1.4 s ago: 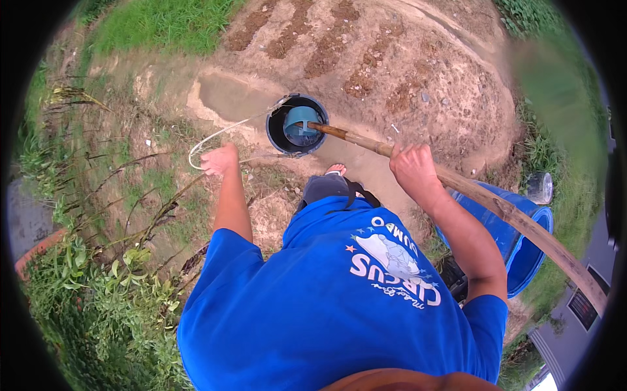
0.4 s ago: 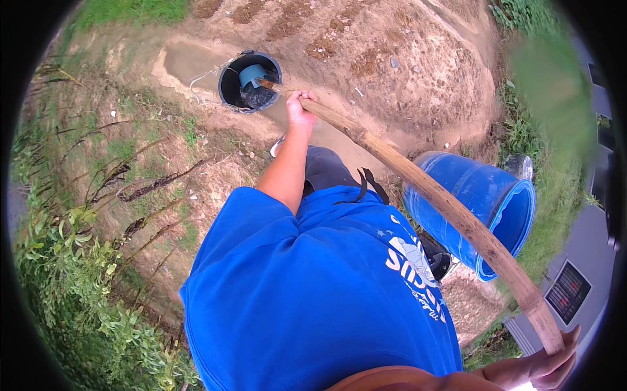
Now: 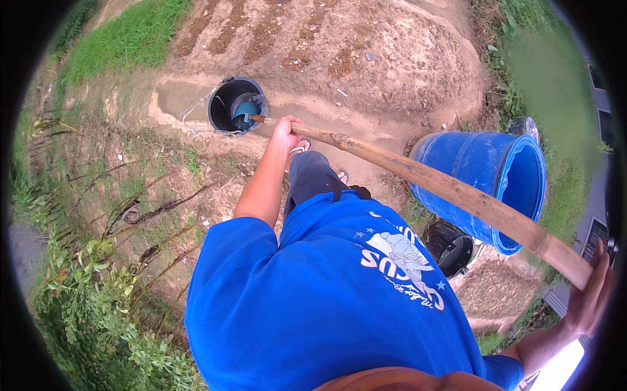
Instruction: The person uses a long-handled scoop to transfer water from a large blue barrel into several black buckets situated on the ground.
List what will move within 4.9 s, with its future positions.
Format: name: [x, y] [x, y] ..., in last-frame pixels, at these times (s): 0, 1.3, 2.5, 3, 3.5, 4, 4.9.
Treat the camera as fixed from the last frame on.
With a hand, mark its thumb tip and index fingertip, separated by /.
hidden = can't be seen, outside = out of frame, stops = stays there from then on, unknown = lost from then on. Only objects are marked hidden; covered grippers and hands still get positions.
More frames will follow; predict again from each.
long bamboo-handled teal scoop: [392, 162] [397, 207] [388, 166] [399, 150] [429, 199] [431, 160] [416, 153]
left hand: [297, 120]/[297, 120] [388, 183]/[384, 181] [375, 87]/[370, 85] [385, 76]/[384, 73] [407, 164]/[405, 163] [326, 120]/[326, 117] [348, 119]/[349, 119]
right hand: [590, 246]/[594, 237] [476, 365]/[477, 369] [397, 295]/[402, 298] [403, 289]/[407, 291] [536, 322]/[537, 319] [574, 236]/[575, 227] [590, 244]/[595, 238]

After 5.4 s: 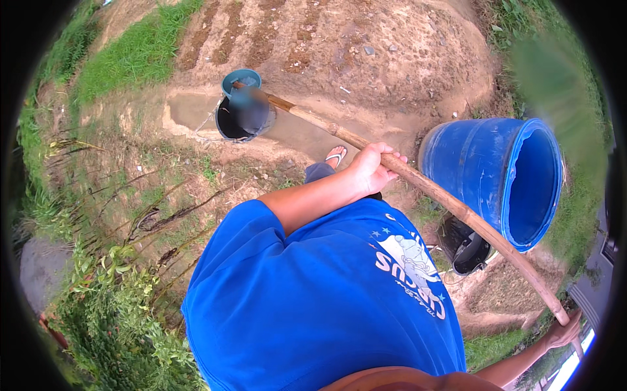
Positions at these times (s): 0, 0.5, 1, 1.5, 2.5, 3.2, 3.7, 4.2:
long bamboo-handled teal scoop: [407, 172] [398, 169] [385, 180] [387, 155] [388, 133] [391, 126] [407, 167] [417, 165]
left hand: [389, 148]/[389, 149] [364, 128]/[364, 126] [351, 122]/[349, 121] [355, 92]/[351, 90] [336, 116]/[339, 118] [318, 107]/[317, 107] [373, 140]/[377, 141] [388, 123]/[386, 122]
right hand: [577, 309]/[582, 306] [512, 295]/[516, 294] [463, 295]/[465, 292] [447, 282]/[448, 281] [609, 211]/[608, 200] unknown

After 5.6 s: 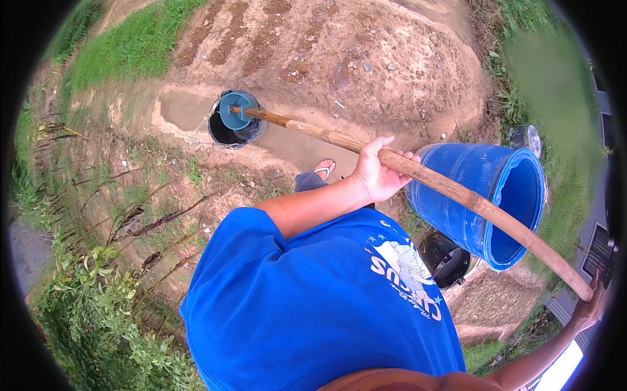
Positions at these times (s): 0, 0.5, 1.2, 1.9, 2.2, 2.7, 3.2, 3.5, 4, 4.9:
long bamboo-handled teal scoop: [411, 168] [381, 191] [406, 162] [410, 191] [399, 189] [371, 185] [391, 168] [399, 159] [423, 139] [407, 119]
left hand: [387, 135]/[396, 149] [260, 122]/[268, 130] [337, 133]/[339, 134] [396, 169]/[395, 170] [350, 139]/[348, 139] [319, 120]/[315, 121] [370, 138]/[368, 139] [416, 160]/[418, 161] [322, 149]/[320, 157] [240, 141]/[242, 148]

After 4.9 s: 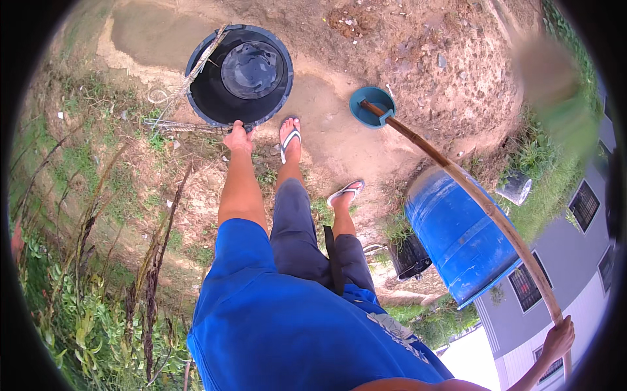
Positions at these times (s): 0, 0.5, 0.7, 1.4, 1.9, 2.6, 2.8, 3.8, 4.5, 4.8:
long bamboo-handled teal scoop: [475, 193] [491, 207] [503, 223] [504, 245] [505, 245] [516, 241] [506, 231] [498, 235] [485, 235] [473, 238]
black bucket with rope handle: [240, 78] [223, 100] [223, 85] [208, 90] outside outside outside hidden hidden hidden
left hand: [239, 117]/[240, 125] [205, 145]/[207, 155] [202, 128]/[196, 135] [174, 57]/[142, 77] outside unknown
right hand: [565, 327]/[572, 318] [565, 311]/[570, 303] [563, 306]/[565, 301] [539, 305]/[540, 302] [540, 317]/[540, 316] [548, 332]/[547, 331] [545, 333]/[546, 330] [532, 342]/[538, 334] [523, 347]/[529, 338] [511, 357]/[520, 343]

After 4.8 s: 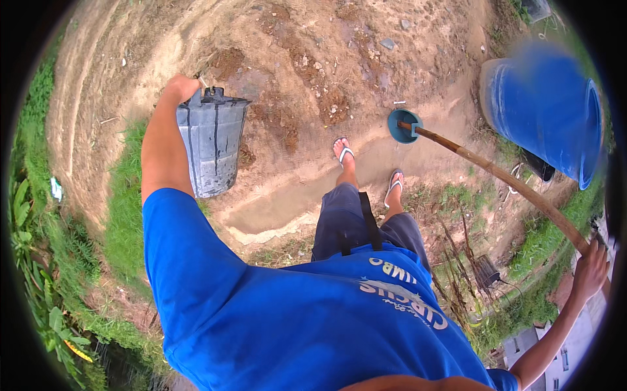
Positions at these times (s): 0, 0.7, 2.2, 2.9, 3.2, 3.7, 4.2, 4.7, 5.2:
long bamboo-handled teal scoop: [507, 178] [511, 180] [513, 283] [509, 311] [505, 310] [499, 310] [515, 303] [554, 284] [576, 270]
black bucket with rope handle: [212, 143] [205, 151] [354, 144] [485, 168] [503, 189] [528, 193] [526, 172] stops
left hand: [199, 85]/[187, 88] [193, 101]/[183, 102] [354, 175]/[349, 168] [533, 200]/[531, 198] [546, 212]/[542, 211] [562, 211]/[561, 208] [546, 192]/[546, 184] [559, 281]/[553, 283] [575, 244]/[573, 246]
right hand: [594, 257]/[599, 238] [595, 249]/[598, 237] [516, 299]/[517, 295] [501, 337]/[503, 335] [499, 331]/[499, 330] [495, 323]/[494, 323] [513, 323]/[513, 321] [553, 332]/[557, 328] [571, 322]/[575, 318]

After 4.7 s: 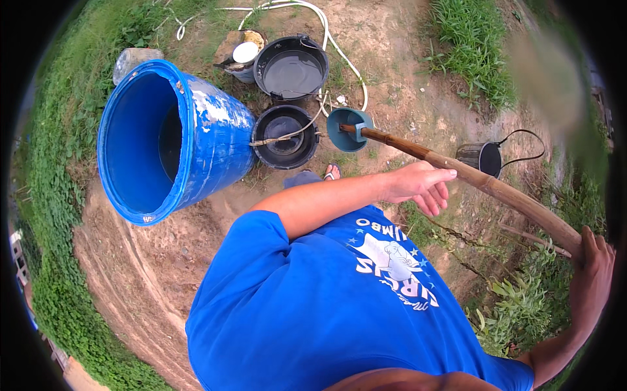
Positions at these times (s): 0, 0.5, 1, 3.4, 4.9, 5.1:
long bamboo-handled teal scoop: [465, 172] [439, 88] [442, 82] [503, 110] [438, 158] [432, 142]
left hand: [450, 171]/[442, 195] [380, 61]/[389, 66] [347, 58]/[347, 61] [392, 54]/[400, 63] [401, 132]/[397, 131] [416, 127]/[413, 125]

